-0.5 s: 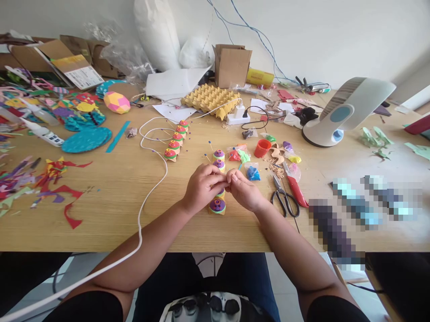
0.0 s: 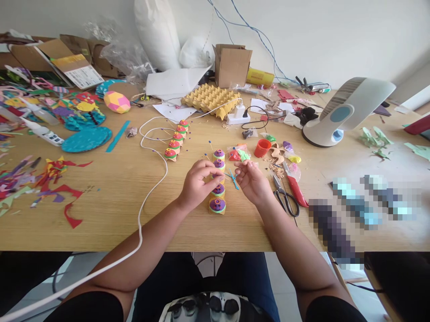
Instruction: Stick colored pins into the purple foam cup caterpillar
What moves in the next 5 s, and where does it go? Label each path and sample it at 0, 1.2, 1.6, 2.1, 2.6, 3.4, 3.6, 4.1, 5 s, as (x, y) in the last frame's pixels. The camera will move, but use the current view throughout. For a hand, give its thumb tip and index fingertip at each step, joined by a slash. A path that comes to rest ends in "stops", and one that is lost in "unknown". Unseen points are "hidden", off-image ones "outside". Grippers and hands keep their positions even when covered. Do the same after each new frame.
wooden pin with blue bead head: (241, 170) (226, 176) (226, 175) (225, 177) (225, 178) (226, 179) (225, 180) (226, 179) (225, 176)
right hand: (245, 162)/(245, 166) (229, 178)/(228, 183) (230, 178)/(228, 181) (228, 179)/(226, 185) stops

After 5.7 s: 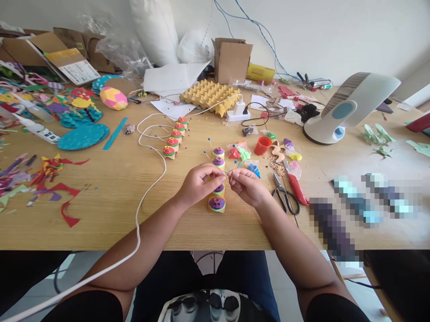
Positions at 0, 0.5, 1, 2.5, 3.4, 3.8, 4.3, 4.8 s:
left hand: (224, 177)/(224, 179) (224, 179)/(224, 182) (208, 164)/(212, 168) (212, 177)/(223, 164) stops

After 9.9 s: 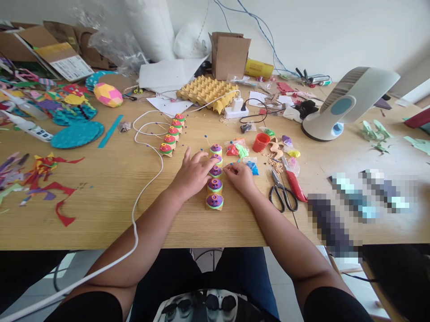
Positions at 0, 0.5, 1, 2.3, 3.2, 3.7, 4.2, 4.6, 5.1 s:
left hand: (209, 175)/(220, 161) (209, 175)/(220, 161) (209, 175)/(220, 161) (197, 161)/(203, 154) (222, 176)/(224, 174) (214, 171)/(211, 169) (197, 161)/(197, 161) stops
right hand: (224, 169)/(226, 174) (224, 170)/(225, 174) (224, 170)/(226, 174) (246, 161)/(242, 157) (225, 174)/(221, 158) (256, 154)/(254, 143) unknown

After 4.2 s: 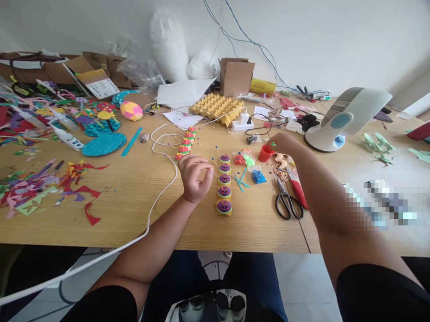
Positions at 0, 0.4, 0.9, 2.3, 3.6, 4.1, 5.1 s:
wooden pin with blue bead head: hidden hidden hidden (228, 187) (227, 188) (224, 187) (208, 186)
left hand: (210, 169)/(210, 169) (211, 169)/(211, 169) (212, 169)/(211, 170) (225, 188)/(225, 187) (225, 188)/(226, 190) (227, 189)/(227, 189) (211, 186)/(209, 187)

